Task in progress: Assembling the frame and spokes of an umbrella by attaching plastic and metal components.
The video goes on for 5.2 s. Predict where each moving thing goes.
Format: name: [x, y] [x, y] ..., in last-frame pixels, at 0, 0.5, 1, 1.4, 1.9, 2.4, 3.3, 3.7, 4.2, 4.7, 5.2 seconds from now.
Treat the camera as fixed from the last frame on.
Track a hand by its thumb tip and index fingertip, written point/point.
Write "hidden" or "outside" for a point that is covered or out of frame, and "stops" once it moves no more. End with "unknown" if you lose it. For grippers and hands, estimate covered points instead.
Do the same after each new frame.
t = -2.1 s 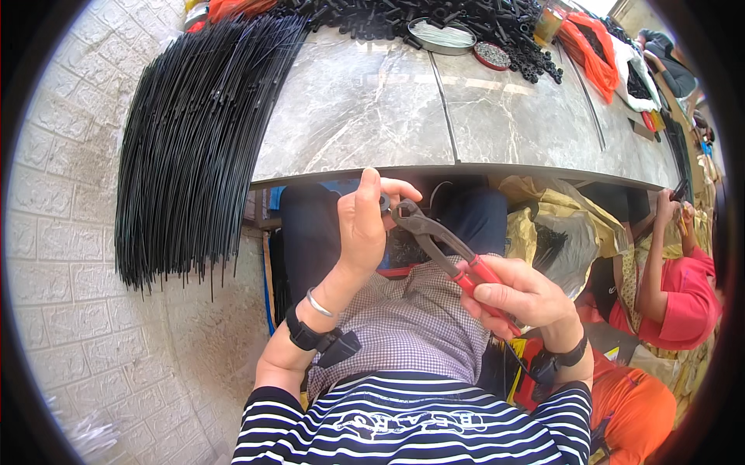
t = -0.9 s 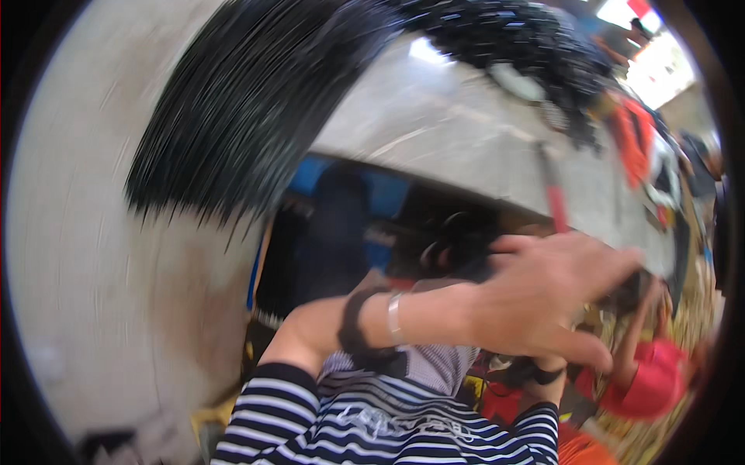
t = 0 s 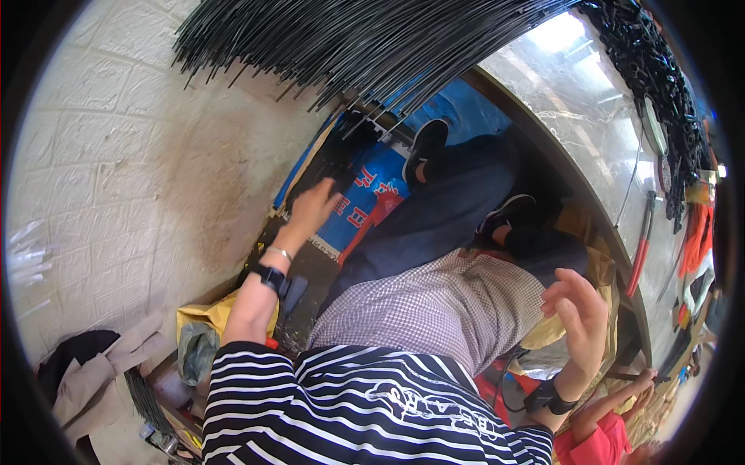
left hand: [338, 198]/[330, 176] [298, 245]/[297, 232] [367, 279]/[364, 273] unknown
right hand: [557, 302]/[559, 270] [546, 295]/[545, 271] [551, 317]/[557, 290] [609, 400]/[615, 407] [564, 299]/[562, 290] [565, 294]/[562, 285] unknown

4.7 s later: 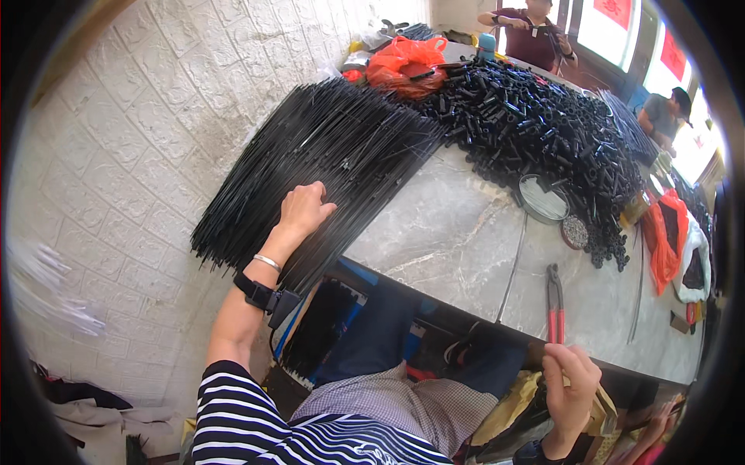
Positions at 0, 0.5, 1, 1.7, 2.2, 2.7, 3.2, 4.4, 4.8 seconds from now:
bunch of black umbrella ribs: hidden [346, 178] [338, 187] [361, 229] [369, 234] [375, 235] [378, 233] [384, 234] [384, 235]
left hand: [331, 206]/[319, 195] [338, 203]/[330, 193] [337, 200]/[326, 195] [365, 215]/[371, 222] [372, 216]/[375, 222] [379, 220]/[378, 224] [379, 223]/[377, 226] [379, 219]/[384, 227] [379, 220]/[384, 225]
right hand: [548, 359]/[552, 347] [488, 335]/[487, 322] [413, 308]/[411, 297] [351, 238]/[344, 246] [359, 241]/[356, 249] [367, 248]/[365, 249] [381, 232]/[374, 242] stops

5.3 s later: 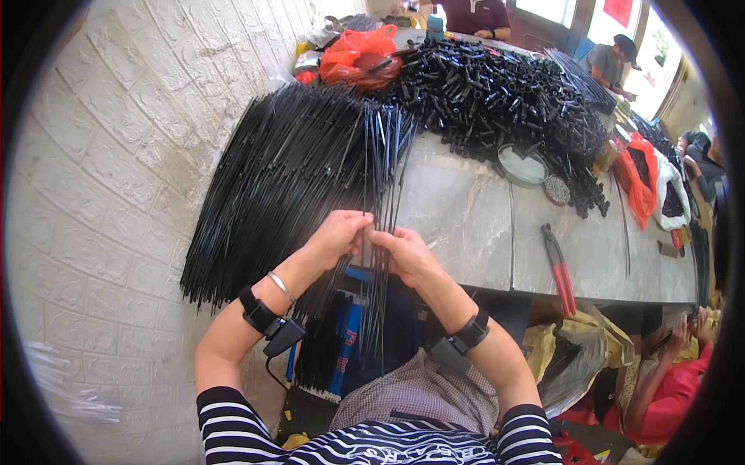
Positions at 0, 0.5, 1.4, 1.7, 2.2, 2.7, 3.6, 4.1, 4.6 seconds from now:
bunch of black umbrella ribs: [380, 230] [396, 230] [530, 213] [533, 232] [511, 264] [499, 260] [532, 267] [534, 277] [535, 293]
left hand: [370, 218]/[378, 224] [359, 208]/[351, 173] [492, 192]/[485, 189] [538, 228]/[537, 234] [510, 231]/[510, 245] [505, 233]/[502, 247] [546, 250]/[559, 232] [552, 235]/[547, 229] [554, 290]/[559, 279]
right hand: [371, 231]/[367, 238] [387, 226]/[383, 228] [532, 223]/[511, 230] [532, 260]/[512, 272] [524, 263]/[502, 262] [507, 271]/[483, 272] [539, 333]/[521, 315] [523, 334]/[507, 339] [533, 390]/[520, 391]

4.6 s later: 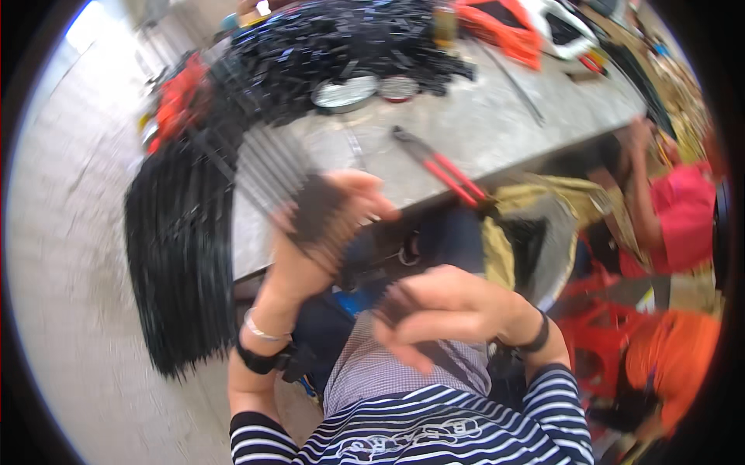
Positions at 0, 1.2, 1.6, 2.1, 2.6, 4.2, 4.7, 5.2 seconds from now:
bunch of black umbrella ribs: [326, 227] [313, 195] [315, 213] [337, 234] [335, 238] [337, 231] [341, 238] [340, 240]
left hand: [368, 204]/[375, 186] [311, 241]/[324, 154] [328, 181]/[336, 165] [315, 230]/[337, 169] [347, 256]/[352, 242] [345, 259]/[372, 239] stops
right hand: [400, 336]/[390, 341] [326, 246]/[321, 254] [338, 278]/[337, 290] [361, 277]/[355, 280] [350, 259]/[345, 259] [318, 185]/[335, 171] [349, 95]/[350, 95] [351, 97]/[355, 94]

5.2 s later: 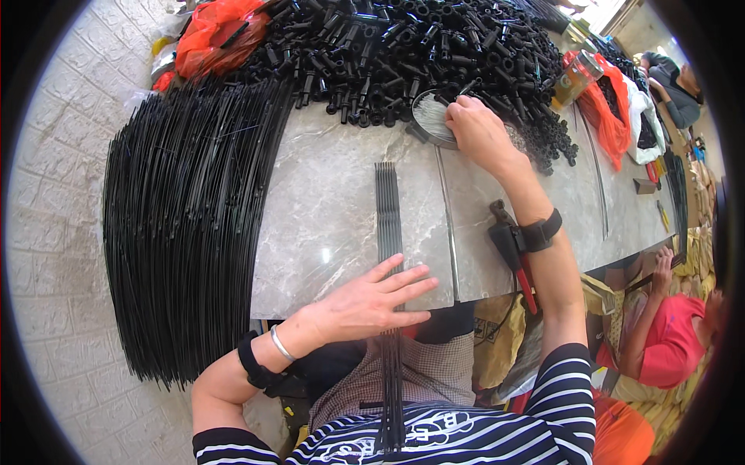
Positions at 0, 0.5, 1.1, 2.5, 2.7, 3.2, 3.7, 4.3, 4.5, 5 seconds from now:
thin metal wire pin: hidden hidden hidden [400, 169] [392, 170] [390, 170] [399, 169] [386, 169] [386, 170] [379, 174]
right hand: [452, 121]/[456, 120] [456, 128]/[453, 127] [435, 166]/[430, 166] [421, 169]/[413, 166] [416, 168]/[409, 164] [412, 169]/[401, 166] [428, 170]/[425, 165] [417, 167]/[408, 161] [411, 169]/[396, 159] [445, 135]/[444, 132]

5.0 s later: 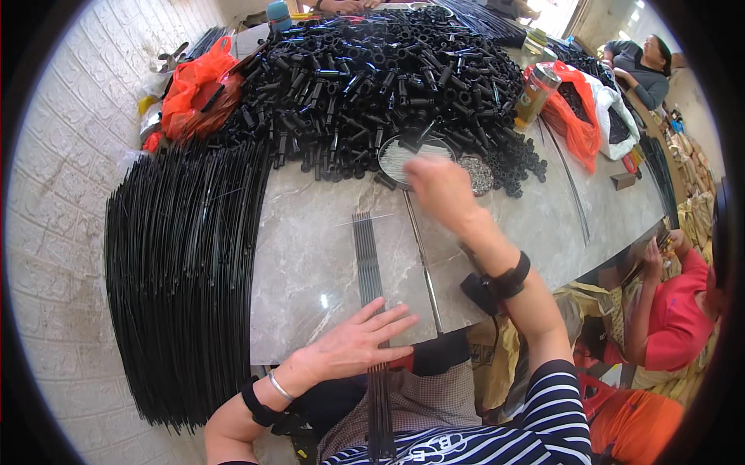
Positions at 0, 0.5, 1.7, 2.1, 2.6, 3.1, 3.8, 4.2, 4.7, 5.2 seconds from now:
thin metal wire pin: hidden hidden [373, 214] [359, 217] [361, 218] [352, 217] hidden hidden hidden hidden
right hand: [413, 177]/[412, 174] [426, 166]/[424, 165] [397, 210]/[394, 210] [385, 212]/[378, 208] [393, 205]/[382, 196] [391, 222]/[373, 204] [405, 401]/[359, 364] [386, 382]/[371, 369] [383, 402]/[361, 386] [375, 405]/[357, 396]

